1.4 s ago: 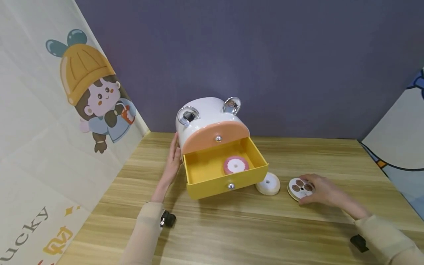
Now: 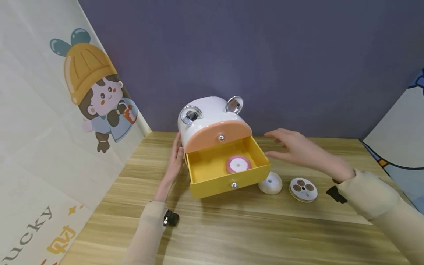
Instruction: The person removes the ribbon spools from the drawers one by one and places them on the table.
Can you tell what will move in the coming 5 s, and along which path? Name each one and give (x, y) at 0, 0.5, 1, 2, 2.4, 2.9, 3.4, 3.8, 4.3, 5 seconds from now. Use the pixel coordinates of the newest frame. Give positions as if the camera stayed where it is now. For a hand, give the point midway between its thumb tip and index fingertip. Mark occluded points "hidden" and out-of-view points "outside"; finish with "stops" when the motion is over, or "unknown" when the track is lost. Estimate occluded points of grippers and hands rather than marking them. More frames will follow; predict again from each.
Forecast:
pink ribbon spool: (239, 165) (239, 165) (238, 165) (236, 166) (235, 165) (236, 161) (241, 152) (251, 145) (272, 145) (294, 161)
right hand: (269, 147) (242, 158) (236, 165) (237, 165) (236, 165) (234, 164) (240, 156) (250, 149) (271, 148) (292, 165)

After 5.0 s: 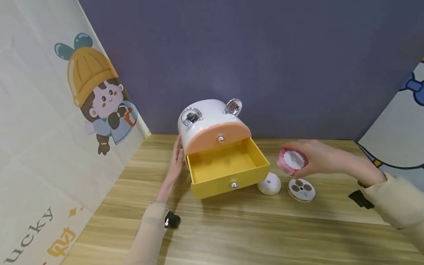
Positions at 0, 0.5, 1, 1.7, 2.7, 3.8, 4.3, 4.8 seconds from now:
pink ribbon spool: (292, 161) (292, 186) (279, 208) (274, 216) stops
yellow drawer: (228, 171) (228, 171) (228, 171) (228, 171) (228, 171) (229, 170) (226, 165) (222, 158)
right hand: (290, 165) (290, 190) (278, 212) (273, 221) (265, 212) (235, 188) (231, 177) (226, 166)

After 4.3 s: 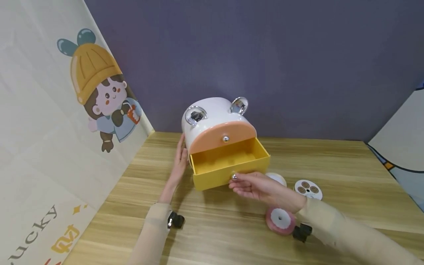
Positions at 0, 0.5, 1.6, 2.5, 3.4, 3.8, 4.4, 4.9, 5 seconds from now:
yellow drawer: (231, 165) (226, 158) (223, 154) stops
gray-green drawer: hidden hidden (218, 170) (221, 169) (231, 164) (221, 177) (228, 176) (230, 181) (230, 182)
right hand: (235, 178) (230, 167) (228, 165) (225, 173) (233, 172) (222, 187) (229, 188) (232, 198) (232, 200)

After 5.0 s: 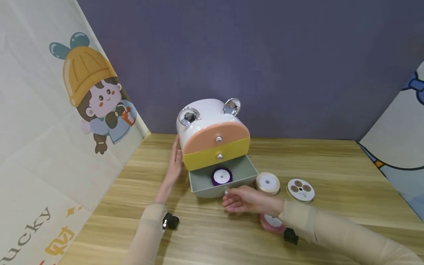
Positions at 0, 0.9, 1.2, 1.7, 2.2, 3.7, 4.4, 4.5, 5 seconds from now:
purple ribbon spool: (222, 177) (222, 177) (222, 177) (217, 185) (217, 185) (250, 176) (295, 200) (299, 204) (310, 218)
right hand: (226, 197) (229, 214) (218, 183) (217, 184) (220, 185) (247, 175) (290, 200) (293, 205) (303, 219)

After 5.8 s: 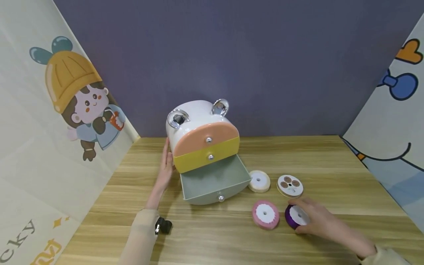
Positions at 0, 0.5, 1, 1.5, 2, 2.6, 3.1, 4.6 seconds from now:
gray-green drawer: (215, 183) (215, 183) (215, 183) (215, 183) (215, 183) (216, 182) (215, 178) (209, 169)
right hand: (295, 218) (294, 221) (282, 212) (237, 216) (221, 206) (220, 203) (219, 194) (209, 175)

